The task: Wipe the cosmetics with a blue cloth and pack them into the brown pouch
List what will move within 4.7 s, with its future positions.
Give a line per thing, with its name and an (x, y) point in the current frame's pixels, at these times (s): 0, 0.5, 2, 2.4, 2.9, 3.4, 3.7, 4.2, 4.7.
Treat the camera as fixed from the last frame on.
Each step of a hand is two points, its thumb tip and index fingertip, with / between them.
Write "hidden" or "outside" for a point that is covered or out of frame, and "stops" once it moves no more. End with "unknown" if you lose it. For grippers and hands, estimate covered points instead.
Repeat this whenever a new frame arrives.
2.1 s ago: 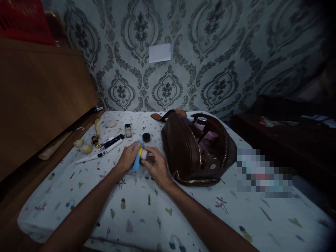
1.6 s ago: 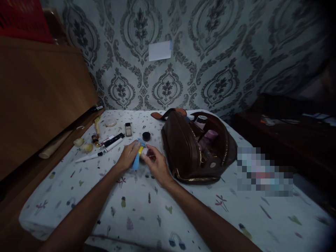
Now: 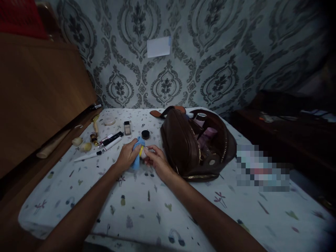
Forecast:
blue cloth: (136, 158) (136, 150) (161, 139) (194, 118) (192, 120) (190, 119) (188, 121) (193, 122) (147, 147)
small white jar with yellow lid: (143, 152) (142, 152) (198, 139) (237, 124) (202, 132) (200, 134) stops
left hand: (141, 144)/(139, 148) (140, 144)/(140, 148) (170, 114)/(169, 122) (195, 124)/(200, 124) (186, 125)/(199, 122) (185, 126)/(199, 122) (185, 127)/(199, 123) (187, 124)/(199, 116) (144, 146)/(149, 143)
right hand: (144, 149)/(146, 150) (145, 145)/(139, 155) (199, 153)/(193, 125) (234, 132)/(237, 112) (202, 139)/(201, 126) (200, 131)/(195, 128) (206, 130)/(204, 127) (242, 140)/(231, 141) (227, 169)/(216, 153)

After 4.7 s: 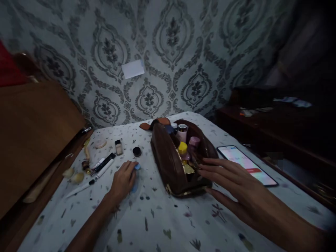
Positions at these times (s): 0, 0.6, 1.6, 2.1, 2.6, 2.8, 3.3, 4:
blue cloth: (136, 169) (141, 151) (130, 175) (127, 177) (125, 183) (123, 181) (124, 175) (127, 189)
small round jar with black lid: (137, 152) hidden (136, 180) (134, 181) (132, 184) (129, 186) (129, 181) (131, 179)
left hand: (133, 169)/(139, 164) (140, 154)/(141, 147) (132, 170)/(132, 174) (131, 169)/(128, 174) (130, 168)/(126, 174) (128, 166)/(124, 173) (122, 161)/(125, 167) (130, 171)/(128, 178)
right hand: (206, 187)/(192, 172) (153, 211)/(145, 215) (133, 188)/(132, 166) (130, 191)/(132, 166) (127, 191)/(132, 168) (127, 187)/(130, 173) (128, 189)/(133, 172) (129, 186)/(131, 176)

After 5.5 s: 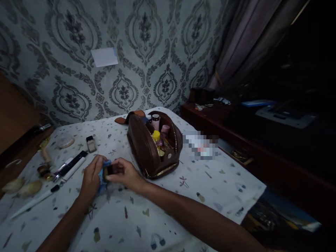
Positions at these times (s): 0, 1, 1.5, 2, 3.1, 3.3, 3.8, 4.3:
blue cloth: (103, 176) (107, 182) (105, 178) (108, 176) (149, 165) (155, 158) (150, 157) (148, 159)
small round jar with black lid: (108, 172) (116, 165) (114, 166) (116, 165) (159, 146) (169, 140) (171, 139) (161, 142)
left hand: (103, 157)/(107, 164) (109, 157)/(109, 165) (106, 158)/(108, 161) (107, 159)/(108, 158) (150, 164)/(154, 161) (153, 164)/(165, 152) (151, 169)/(171, 156) (146, 171)/(170, 158)
right hand: (104, 179)/(110, 168) (111, 167)/(116, 165) (110, 168)/(117, 167) (115, 171)/(113, 161) (158, 153)/(159, 137) (170, 145)/(170, 132) (172, 145)/(171, 132) (164, 144)/(160, 139)

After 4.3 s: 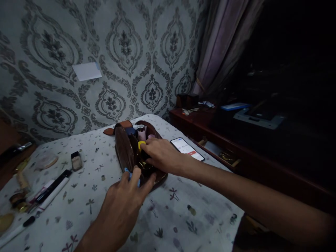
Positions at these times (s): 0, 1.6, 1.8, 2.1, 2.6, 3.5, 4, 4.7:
blue cloth: (131, 176) (131, 189) (130, 187) (112, 193) (74, 213) hidden hidden (87, 160)
beige foundation bottle with black cap: (77, 161) (77, 161) (77, 161) (77, 161) (77, 161) (77, 161) (85, 154) (89, 154)
left hand: (130, 189)/(154, 172) (133, 194)/(142, 184) (131, 196)/(141, 184) (112, 200)/(119, 189) (71, 194)/(81, 187) (81, 161)/(74, 167) (89, 160)/(86, 156) (94, 157)/(86, 159)
right hand: (148, 157)/(144, 152) (164, 179)/(150, 181) (156, 186)/(138, 186) (153, 186)/(138, 186) unknown

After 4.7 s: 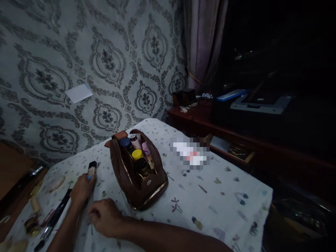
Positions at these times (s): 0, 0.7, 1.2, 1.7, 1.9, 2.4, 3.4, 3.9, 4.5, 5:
blue cloth: (89, 178) (83, 209) (91, 195) (89, 205) (86, 206) (71, 219) (81, 221) (83, 222) (93, 215) (94, 224)
beige foundation bottle with black cap: (92, 171) (99, 190) (103, 185) (101, 186) (99, 193) (89, 210) (99, 209) (97, 215) (100, 193) (108, 217)
left hand: (94, 174)/(88, 176) (88, 205)/(91, 194) (95, 192)/(98, 182) (86, 194)/(93, 181) (83, 193)/(87, 184) (70, 192)/(75, 200) (82, 195)/(86, 200) (85, 193)/(90, 191) (101, 209)/(101, 187) (104, 229)/(110, 208)
right hand: (91, 217)/(85, 215) (101, 192)/(108, 178) (96, 197)/(101, 185) (86, 213)/(95, 187) (84, 221)/(89, 190) (82, 233)/(83, 197) (73, 229)/(86, 204) (85, 198)/(90, 204) (91, 196)/(96, 185) (98, 215)/(84, 197)

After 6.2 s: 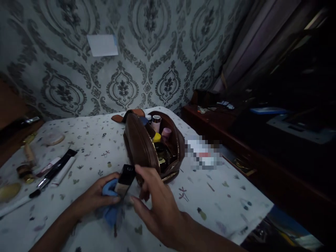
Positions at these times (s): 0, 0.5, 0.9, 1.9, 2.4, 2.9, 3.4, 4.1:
blue cloth: (110, 198) (99, 187) (99, 195) (97, 199) (92, 197) (99, 195) (99, 186) (94, 185)
beige foundation bottle with black cap: (124, 182) (112, 167) (114, 169) (113, 178) (112, 186) (118, 181) (111, 200) (107, 200)
left hand: (120, 196)/(124, 183) (115, 187)/(111, 175) (112, 177)/(109, 181) (104, 194)/(117, 171) (108, 173)/(110, 171) (110, 174)/(111, 168) (90, 162)/(105, 155) (100, 166)/(103, 165)
right hand: (134, 195)/(133, 168) (111, 178)/(120, 153) (115, 171)/(122, 154) (106, 197)/(120, 162) (106, 201)/(119, 163) (108, 194)/(124, 155) (105, 194)/(110, 177) (99, 195)/(105, 197)

